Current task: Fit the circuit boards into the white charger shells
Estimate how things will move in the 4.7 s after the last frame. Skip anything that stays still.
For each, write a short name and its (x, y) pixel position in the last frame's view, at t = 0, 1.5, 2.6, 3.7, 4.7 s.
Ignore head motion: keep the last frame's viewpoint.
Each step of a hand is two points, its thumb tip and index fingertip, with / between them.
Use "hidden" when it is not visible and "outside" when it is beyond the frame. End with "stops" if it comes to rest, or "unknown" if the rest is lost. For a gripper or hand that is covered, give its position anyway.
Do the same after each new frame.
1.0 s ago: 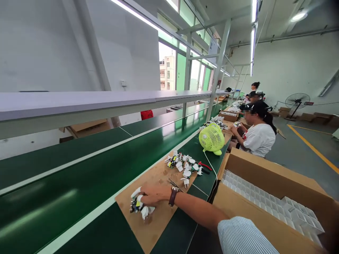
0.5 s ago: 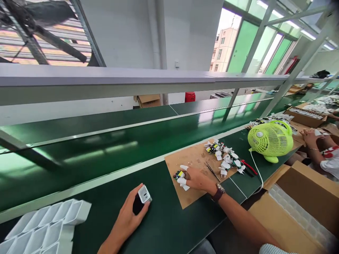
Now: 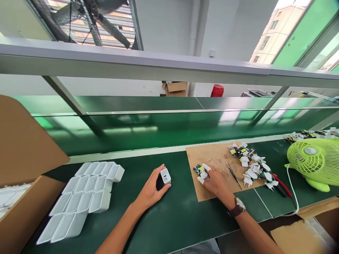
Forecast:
circuit board with white plug cap: (200, 171) (170, 172) (171, 172) (166, 172) (167, 177)
left hand: (167, 183)/(164, 166) (165, 180)/(166, 166) (166, 181)/(166, 167) (169, 185)/(156, 160) (165, 179)/(164, 174)
right hand: (204, 177)/(202, 166) (181, 183)/(172, 166) (181, 182)/(172, 166) (176, 180)/(167, 174) (172, 183)/(167, 173)

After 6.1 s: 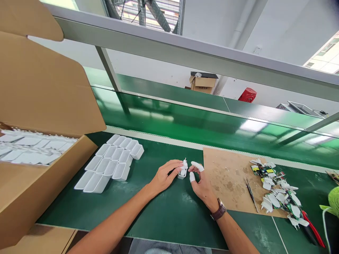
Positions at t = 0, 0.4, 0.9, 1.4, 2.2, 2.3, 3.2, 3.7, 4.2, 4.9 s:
white charger shell: (182, 172) (184, 171) (184, 172) (183, 173) (197, 157) (199, 157) stops
white charger shell: (137, 151) (137, 151) (137, 151) (137, 151) (137, 151) (137, 151) (137, 151) (152, 154) (175, 164) (175, 166)
circuit board with white plug cap: hidden hidden hidden hidden hidden hidden hidden hidden (288, 194) (234, 190)
left hand: (179, 170)/(184, 165) (182, 177)/(185, 175) (185, 177)/(184, 175) (185, 177)/(185, 174) (196, 159)/(195, 157) (198, 160)/(198, 158) (190, 161)/(195, 152) (154, 158)/(150, 161) (171, 171)/(175, 162) (177, 176)/(175, 167)
right hand: (192, 173)/(191, 163) (184, 181)/(188, 159) (183, 182)/(187, 160) (182, 184)/(186, 161) (184, 181)/(183, 176) (185, 181)/(184, 176) (187, 182)/(183, 178) (185, 184)/(184, 179) (288, 201)/(280, 189) (238, 180)/(236, 182)

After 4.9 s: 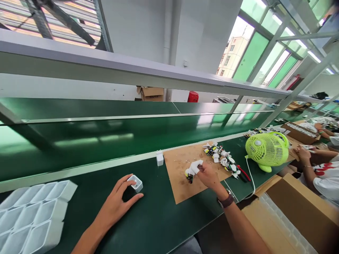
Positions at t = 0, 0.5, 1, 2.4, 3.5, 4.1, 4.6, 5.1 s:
white charger shell: (136, 183) (135, 185) (131, 186) (133, 188) (134, 188) (126, 188) (127, 188) (132, 186)
circuit board with white plug cap: (191, 174) (150, 185) (150, 182) (142, 183) stops
left hand: (138, 192)/(135, 185) (138, 192)/(136, 177) (131, 195)/(130, 171) (139, 191)/(137, 180) (140, 190)/(136, 178) (139, 192)/(136, 173) (140, 198)/(130, 170) (136, 190)/(132, 171)
right hand: (191, 165)/(191, 168) (168, 183)/(160, 172) (159, 184)/(150, 173) (153, 188)/(144, 173) (151, 189)/(144, 174) (151, 185)/(148, 170) (151, 184)/(148, 170) (149, 188)/(145, 172)

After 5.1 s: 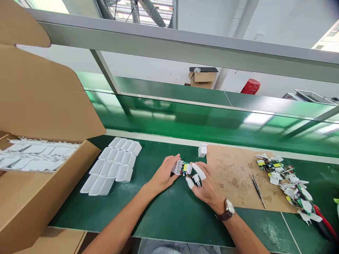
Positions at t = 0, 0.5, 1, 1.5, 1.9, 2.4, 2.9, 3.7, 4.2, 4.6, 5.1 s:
white charger shell: (177, 168) (177, 169) (178, 169) (178, 170) (186, 170) (183, 171) (186, 171) (184, 170) (187, 171) (190, 173) (187, 177)
left hand: (179, 172)/(180, 155) (180, 174)/(181, 157) (180, 174)/(182, 157) (182, 176)/(183, 159) (181, 172)/(180, 155) (183, 176)/(172, 150) (185, 180)/(184, 161) (185, 183)/(181, 159) (185, 180)/(183, 163) (187, 179)/(190, 173) (188, 182)/(191, 179)
right hand: (191, 177)/(192, 163) (191, 177)/(190, 162) (191, 178)/(191, 162) (190, 178)/(191, 163) (195, 174)/(190, 167) (192, 175)/(184, 170) (191, 175)/(184, 172) (188, 175)/(185, 167) (191, 167)/(185, 169) (186, 181)/(192, 161) (183, 187)/(186, 161)

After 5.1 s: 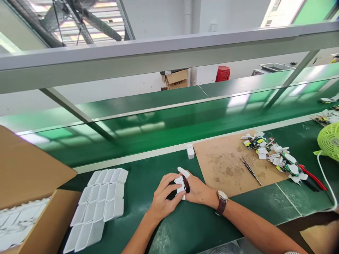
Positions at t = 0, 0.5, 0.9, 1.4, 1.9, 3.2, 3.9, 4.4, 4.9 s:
white charger shell: (180, 186) (179, 185) (181, 155) (185, 151) (182, 153) stops
white charger shell: (114, 208) (114, 208) (114, 208) (114, 208) (114, 208) hidden hidden (169, 176) (168, 176)
circuit board with white plug cap: hidden hidden hidden hidden hidden hidden (306, 168) (213, 181) (185, 188)
left hand: (181, 190)/(182, 187) (182, 190)/(179, 187) (184, 159)/(180, 155) (189, 157)/(185, 152) (187, 160)/(180, 149) unknown
right hand: (181, 196)/(177, 168) (180, 195)/(177, 168) (181, 192)/(179, 182) (184, 180)/(181, 176) (195, 163)/(195, 146) (255, 160)/(256, 147) (301, 161)/(312, 149) (213, 184)/(204, 165) (190, 197)/(183, 172)

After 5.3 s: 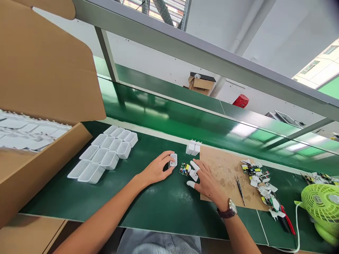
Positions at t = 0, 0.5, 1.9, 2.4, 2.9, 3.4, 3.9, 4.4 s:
circuit board with white plug cap: (185, 170) (186, 162) stops
left hand: (172, 167)/(175, 164) (175, 171)/(173, 150) (177, 172)/(181, 154) stops
right hand: (191, 181)/(189, 168) (192, 170)/(192, 155) (190, 175)/(191, 161) stops

